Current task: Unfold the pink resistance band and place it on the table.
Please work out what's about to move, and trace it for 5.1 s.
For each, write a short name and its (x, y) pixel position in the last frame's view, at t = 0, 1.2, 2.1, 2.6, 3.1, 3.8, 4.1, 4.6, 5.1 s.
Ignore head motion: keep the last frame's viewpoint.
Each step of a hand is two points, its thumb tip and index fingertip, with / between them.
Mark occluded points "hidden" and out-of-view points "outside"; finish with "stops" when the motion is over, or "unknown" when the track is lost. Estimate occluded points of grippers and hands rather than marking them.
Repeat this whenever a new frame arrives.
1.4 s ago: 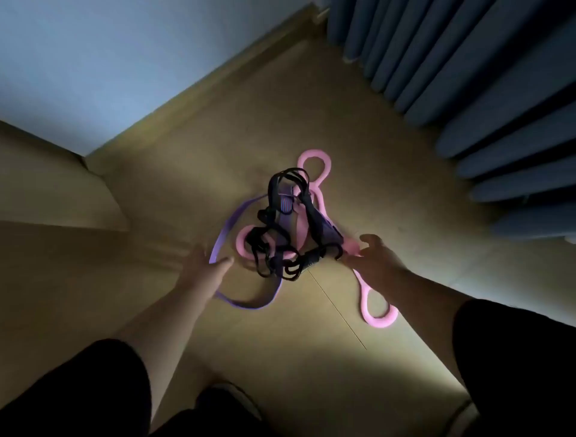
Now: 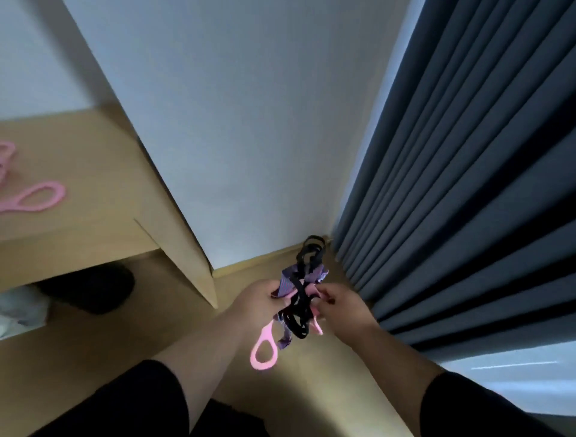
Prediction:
tangled bundle of black, purple and pink straps: (297, 297) hidden outside outside outside outside outside outside outside

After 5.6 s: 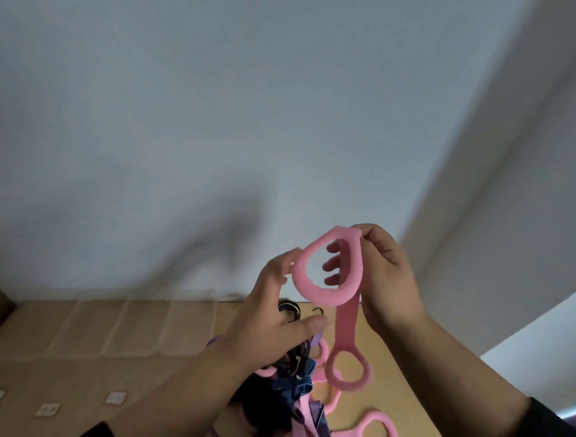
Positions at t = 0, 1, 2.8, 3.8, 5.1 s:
tangled bundle of black, purple and pink straps: (284, 374) (284, 374) (284, 374) (265, 358) (368, 401)
pink resistance band: (349, 302) (426, 335) (418, 379) stops
pink resistance band: hidden hidden hidden (331, 394) (310, 312)
left hand: (322, 318)/(308, 255) (431, 224)/(429, 239) (384, 321)/(377, 317) (303, 427)/(302, 408) (259, 321)/(262, 314)
right hand: (349, 242)/(336, 245) (419, 406)/(416, 408) (444, 429)/(445, 424) (346, 389)/(346, 386) (346, 293)/(344, 297)

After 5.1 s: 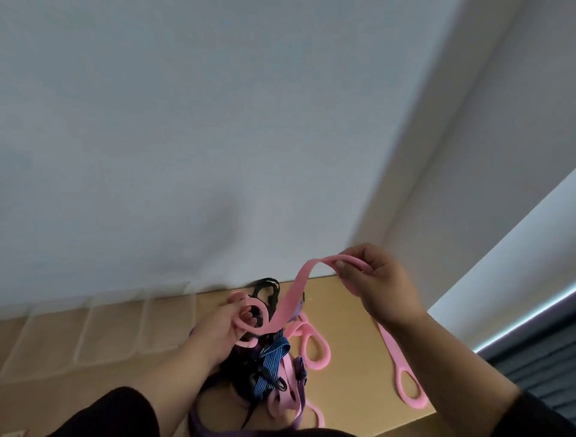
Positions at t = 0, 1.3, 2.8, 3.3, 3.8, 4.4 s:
pink resistance band: (299, 284) (404, 327) (397, 322) (389, 329) (387, 328) (385, 323)
left hand: (247, 302)/(248, 296) (372, 235)/(369, 243) (365, 258)/(364, 255) unknown
right hand: (336, 259)/(335, 262) (430, 433)/(426, 414) (430, 384)/(433, 384) (429, 388)/(430, 387) (426, 376)/(430, 383) (394, 345)/(389, 341)

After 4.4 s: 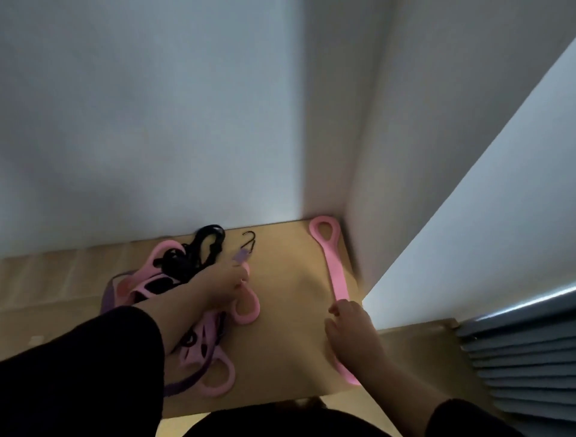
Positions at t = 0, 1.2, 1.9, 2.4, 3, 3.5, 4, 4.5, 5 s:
pink resistance band: (247, 302) (208, 193) (229, 216) (304, 256) (340, 283) stops
left hand: (238, 286)/(239, 286) (122, 139)/(125, 154) (158, 137)/(167, 137) (277, 184)/(283, 187) (326, 226)/(331, 225) (331, 232)/(336, 228) (328, 238)/(322, 241) (311, 257)/(304, 258) (238, 308)/(227, 313)
right hand: (329, 313)/(329, 306) (186, 265)/(194, 237) (216, 290)/(214, 298) (312, 342)/(322, 340) (368, 352)/(377, 357) (369, 357)/(377, 360) (367, 360)/(375, 363) (367, 351)/(381, 357) (264, 332)/(279, 325)

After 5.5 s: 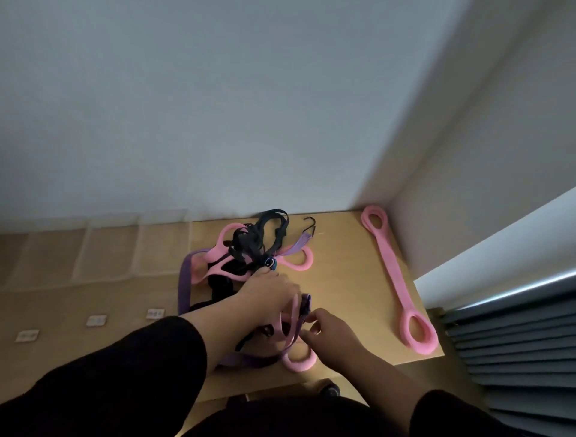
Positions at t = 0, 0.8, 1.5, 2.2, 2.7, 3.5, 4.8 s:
pink resistance band: (292, 323) (311, 261) (322, 223) (344, 283) (393, 282) (401, 276) (402, 261)
left hand: (283, 318)/(292, 292) (306, 254)/(317, 250) (306, 187)/(337, 179) (354, 161)/(357, 177) (397, 215)/(400, 214) (388, 203)/(382, 202) (381, 183)/(385, 185)
right hand: (300, 327)/(305, 319) (330, 309)/(338, 290) (316, 282)/(308, 289) (372, 348)/(364, 358) (438, 356)/(431, 360) (443, 338)/(443, 336) (437, 322)/(437, 322)

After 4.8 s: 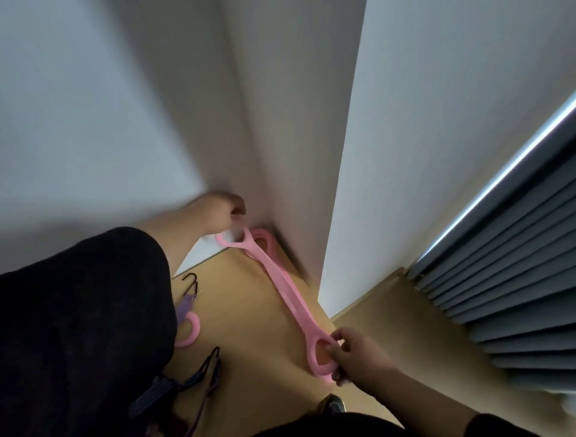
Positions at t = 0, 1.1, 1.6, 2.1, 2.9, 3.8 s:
tangled bundle of black, purple and pink straps: (176, 387) (176, 387) (176, 387) (176, 387) (137, 376) (124, 392)
pink resistance band: (190, 330) (190, 330) (190, 330) (190, 330) (173, 349) (30, 328)
left hand: (230, 216)/(239, 213) (265, 232)/(264, 227) (229, 271)/(238, 259) (169, 367)/(170, 371) (131, 407)/(130, 379) (72, 373)/(61, 394)
right hand: (328, 348)/(328, 348) (332, 348)/(340, 344) (325, 345)/(330, 336) (235, 375)/(242, 345) (172, 360)/(177, 351) outside

